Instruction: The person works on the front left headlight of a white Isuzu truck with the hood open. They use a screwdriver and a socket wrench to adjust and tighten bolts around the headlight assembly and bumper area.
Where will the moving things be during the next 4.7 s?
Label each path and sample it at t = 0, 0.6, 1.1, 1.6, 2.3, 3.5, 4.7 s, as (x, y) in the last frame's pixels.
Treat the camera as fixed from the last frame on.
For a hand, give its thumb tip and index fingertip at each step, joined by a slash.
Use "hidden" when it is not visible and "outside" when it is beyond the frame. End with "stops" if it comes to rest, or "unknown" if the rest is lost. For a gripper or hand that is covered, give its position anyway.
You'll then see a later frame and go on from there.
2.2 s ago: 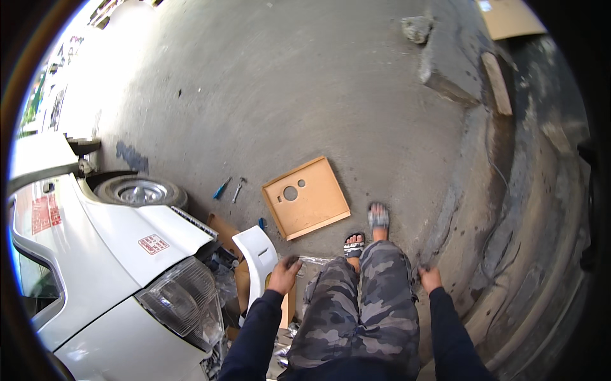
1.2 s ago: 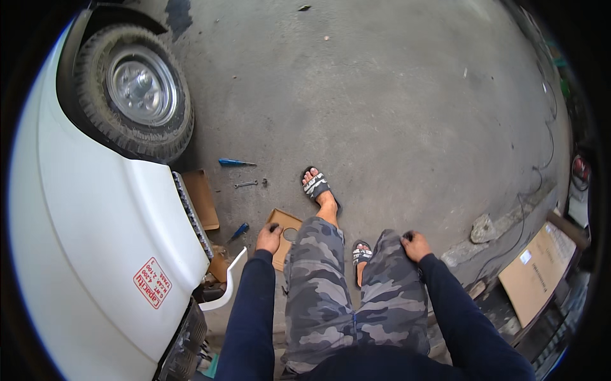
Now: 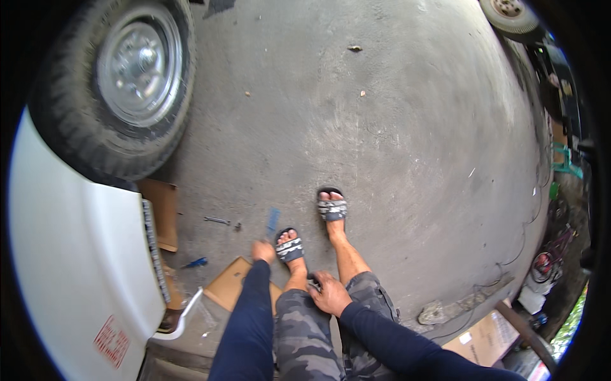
blue-handled screwdriver: (272, 224) (397, 359) outside outside (168, 380) (87, 347) (48, 325)
left hand: (268, 241)/(264, 246) (326, 361)/(318, 354) outside outside outside (104, 352)/(106, 351) (41, 294)/(41, 290)
right hand: (308, 288)/(311, 275) (396, 337)/(397, 327) (443, 314)/(448, 307) (293, 378)/(302, 370) (178, 369)/(184, 366) (96, 343)/(99, 340) (58, 320)/(59, 316)

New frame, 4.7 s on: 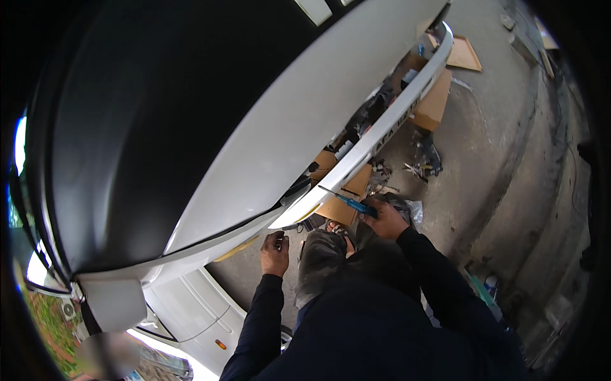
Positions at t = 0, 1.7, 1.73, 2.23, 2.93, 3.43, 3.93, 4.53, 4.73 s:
blue-handled screwdriver: (354, 204) (340, 197) (339, 197) (333, 194) (329, 191) (330, 199) (329, 192) (333, 183) (329, 193)
left hand: (286, 238)/(282, 234) (263, 216)/(267, 198) (264, 215)/(267, 196) (264, 215)/(267, 191) unknown
right hand: (363, 216)/(364, 205) (350, 207)/(355, 197) (348, 207)/(353, 197) (342, 202)/(346, 192) (344, 199)/(344, 191) (342, 204)/(349, 198) (344, 197)/(348, 192) (347, 194)/(353, 180) (347, 202)/(349, 194)

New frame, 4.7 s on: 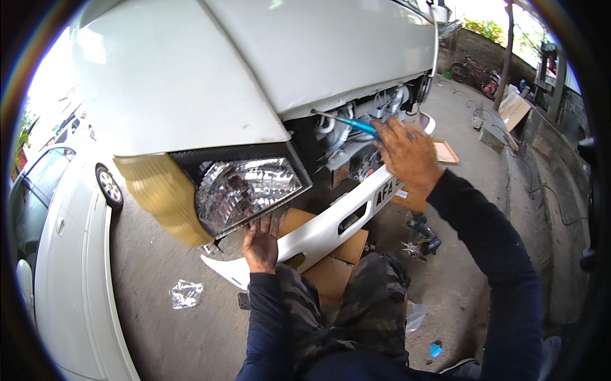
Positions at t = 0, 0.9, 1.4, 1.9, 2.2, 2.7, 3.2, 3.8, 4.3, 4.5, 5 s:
left hand: (253, 228)/(248, 215) (254, 235)/(246, 213) (253, 235)/(246, 212) (253, 236)/(247, 214) (253, 236)/(248, 213) (253, 237)/(248, 214) (253, 237)/(248, 213) (253, 237)/(249, 214) (254, 237)/(250, 212) (248, 233)/(244, 212) (224, 230)/(236, 214)
right hand: (376, 140)/(379, 125) (374, 141)/(381, 138) (374, 140)/(379, 146) (375, 133)/(378, 143) (369, 145)/(378, 145) (374, 143)/(379, 133) (371, 149)/(373, 131) (371, 150)/(364, 133) (361, 131)/(364, 142) (370, 138)/(377, 133) (368, 147)/(357, 121)

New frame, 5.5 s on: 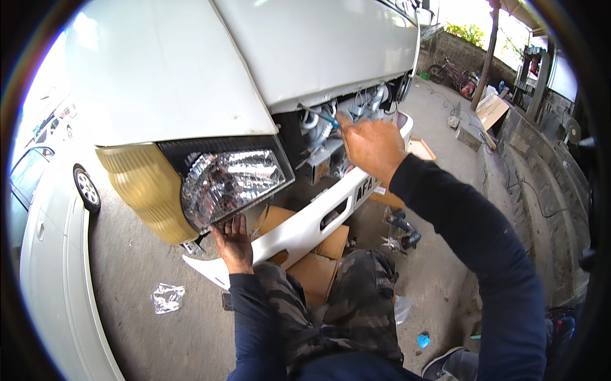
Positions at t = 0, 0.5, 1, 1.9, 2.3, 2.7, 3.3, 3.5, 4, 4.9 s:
left hand: (208, 228)/(218, 212) (211, 226)/(220, 212) (204, 244)/(209, 241) (122, 144)/(87, 144) (121, 144)/(85, 145) (117, 152)/(101, 133) (187, 248)/(192, 241) (200, 230)/(201, 221) (195, 229)/(196, 222) (190, 233)/(193, 231)
right hand: (347, 133)/(345, 124) (341, 125)/(356, 133) (387, 276)/(390, 270) (371, 280)/(372, 285) (371, 291)/(376, 291) (380, 302)/(378, 303) (387, 295)/(386, 297) (388, 298)/(386, 300) (392, 303)/(390, 307) (398, 319)/(396, 322)

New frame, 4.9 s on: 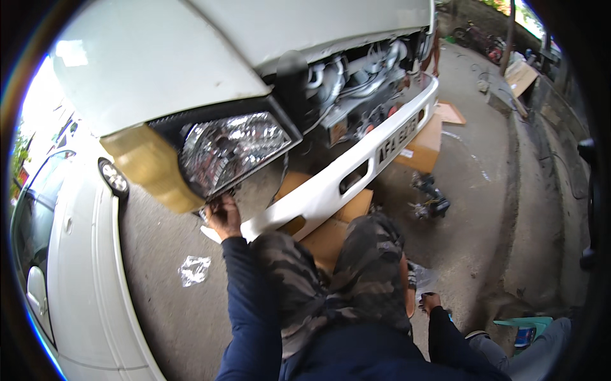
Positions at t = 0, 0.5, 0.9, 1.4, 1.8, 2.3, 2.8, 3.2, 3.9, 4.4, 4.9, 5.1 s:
small metal wrench: hidden hidden hidden hidden hidden (388, 262) (382, 264) hidden hidden (233, 205) stops
left hand: (206, 204)/(208, 202) (201, 205)/(205, 197) (195, 209)/(198, 199) (197, 206)/(198, 193) (234, 204)/(239, 203) (271, 211)/(263, 204) (275, 224)/(262, 204) (288, 225)/(269, 207) (219, 204)/(222, 197) (204, 207)/(209, 194) (206, 204)/(213, 188) (213, 204)/(214, 189)
right hand: (422, 294)/(420, 296) (410, 275)/(412, 280) (402, 270)/(404, 276) (393, 272)/(394, 280) (400, 269)/(401, 275) (391, 264)/(393, 263) (384, 262)/(388, 265) (388, 260)/(392, 263) (320, 192)/(319, 198) (233, 206)/(234, 214) (228, 199)/(231, 200) (224, 200)/(227, 199)

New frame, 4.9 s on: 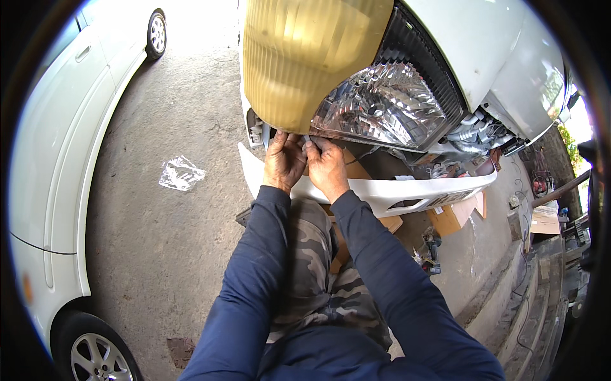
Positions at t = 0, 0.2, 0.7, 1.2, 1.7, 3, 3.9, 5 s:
small metal wrench: (307, 143) (305, 147) (301, 146) (300, 149) (321, 150) (324, 155) (309, 153) (287, 155)
left hand: (280, 129)/(294, 116) (291, 136)/(299, 119) (292, 140)/(293, 126) (288, 141)/(288, 124) (279, 141)/(281, 120) (266, 140)/(276, 129) (271, 137)/(279, 128) (272, 138)/(279, 130)
right hand: (308, 141)/(305, 144) (305, 140)/(304, 140) (301, 149)/(300, 141) (300, 151)/(299, 145) (314, 148)/(318, 137) (321, 156)/(322, 147) (313, 158)/(313, 147) (291, 165)/(294, 165)

